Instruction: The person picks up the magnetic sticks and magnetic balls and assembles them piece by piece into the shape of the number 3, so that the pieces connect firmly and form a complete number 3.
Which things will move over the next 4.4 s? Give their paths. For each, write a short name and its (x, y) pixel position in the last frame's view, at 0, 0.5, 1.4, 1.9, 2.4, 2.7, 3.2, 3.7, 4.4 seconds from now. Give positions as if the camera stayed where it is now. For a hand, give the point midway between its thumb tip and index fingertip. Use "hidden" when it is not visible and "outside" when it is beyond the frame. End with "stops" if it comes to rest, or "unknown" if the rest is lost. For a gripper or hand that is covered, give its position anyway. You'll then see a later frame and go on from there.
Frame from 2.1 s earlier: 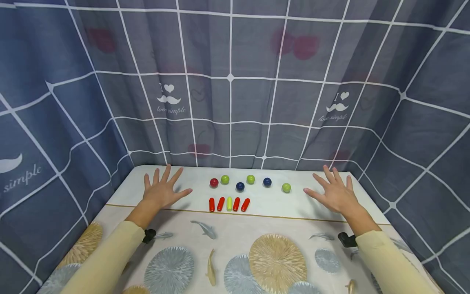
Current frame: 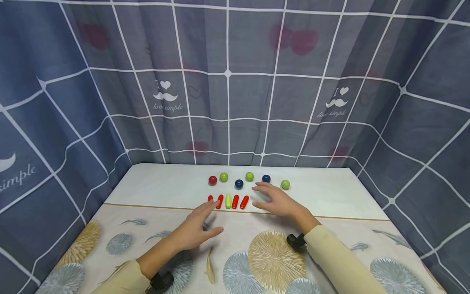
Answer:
red magnetic stick: (245, 202) (245, 202) (245, 202) (248, 206) (251, 218) (249, 229) (246, 237) stops
left hand: (219, 218) (221, 232) (223, 238) (225, 235) (230, 233) (234, 236) (238, 241) (240, 245) (240, 246)
right hand: (252, 198) (245, 201) (244, 202) (249, 208) (252, 223) (251, 235) (248, 244) (247, 245) (269, 207)

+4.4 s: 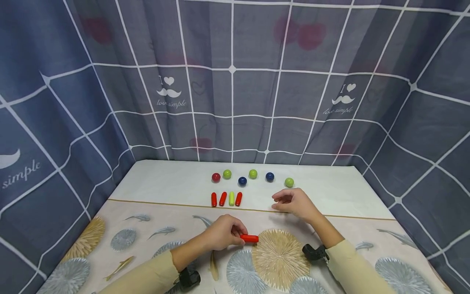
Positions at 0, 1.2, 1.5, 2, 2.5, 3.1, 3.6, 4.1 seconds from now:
green magnetic ball: (289, 182) (289, 181) (289, 181) (289, 183) (283, 193) (277, 219) (272, 237) (269, 242)
right hand: (273, 205) (288, 181) (288, 182) (288, 183) (282, 195) (276, 223) (271, 241) (267, 246)

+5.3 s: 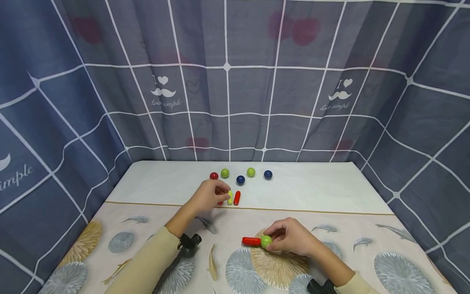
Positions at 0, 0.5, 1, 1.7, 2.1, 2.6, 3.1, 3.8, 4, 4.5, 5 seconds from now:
red magnetic ball: (214, 176) (214, 176) (214, 176) (215, 177) (223, 182) (234, 204) (239, 226) (242, 234) (241, 234) (243, 234) hidden
left hand: (228, 197) (213, 176) (213, 176) (215, 178) (223, 183) (235, 207) (240, 231) (242, 240) (243, 241) (252, 242) (254, 241)
right hand: (265, 246) (264, 246) (264, 246) (265, 246) (265, 246) (267, 244) (270, 243) (270, 240) (270, 240) (269, 235) (255, 212)

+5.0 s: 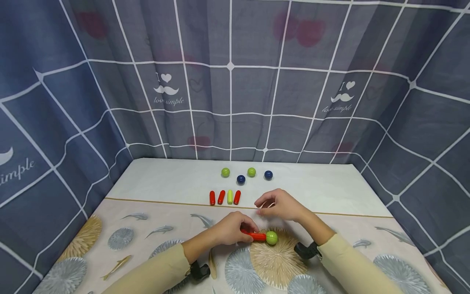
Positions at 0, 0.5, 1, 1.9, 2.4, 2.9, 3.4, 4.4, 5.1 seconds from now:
red magnetic stick: (237, 197) (237, 197) (237, 198) (238, 198) (240, 199) (246, 201) (255, 200) (268, 205) (271, 214)
left hand: (254, 240) (254, 241) (254, 241) (254, 241) (254, 241) (254, 241) (258, 240) (266, 238) (268, 239)
right hand: (256, 212) (243, 199) (237, 197) (236, 201) (239, 203) (245, 205) (253, 206) (267, 209) (269, 215)

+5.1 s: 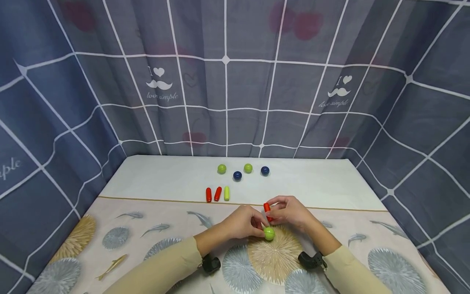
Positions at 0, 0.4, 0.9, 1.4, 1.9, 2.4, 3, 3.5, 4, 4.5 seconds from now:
right hand: (266, 212) (266, 215) (265, 218) (266, 218) (274, 205) (276, 183) (267, 172) (264, 171) stops

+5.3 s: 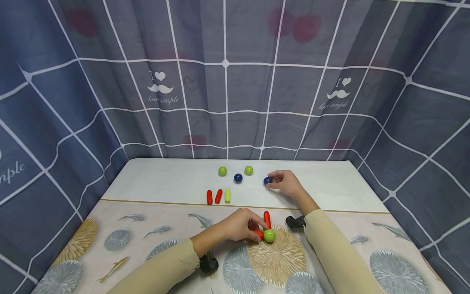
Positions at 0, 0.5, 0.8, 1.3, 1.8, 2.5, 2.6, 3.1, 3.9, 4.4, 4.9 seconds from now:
dark blue magnetic ball: (268, 181) (267, 192) (267, 198) (266, 204) (265, 206) stops
left hand: (263, 239) (263, 238) (263, 239) (263, 238) (263, 238) (263, 238) (263, 237) (236, 204) (207, 192) (209, 195) (210, 196)
right hand: (267, 182) (267, 194) (267, 200) (267, 206) (266, 208) (268, 210) (268, 211) (269, 215) (265, 220) stops

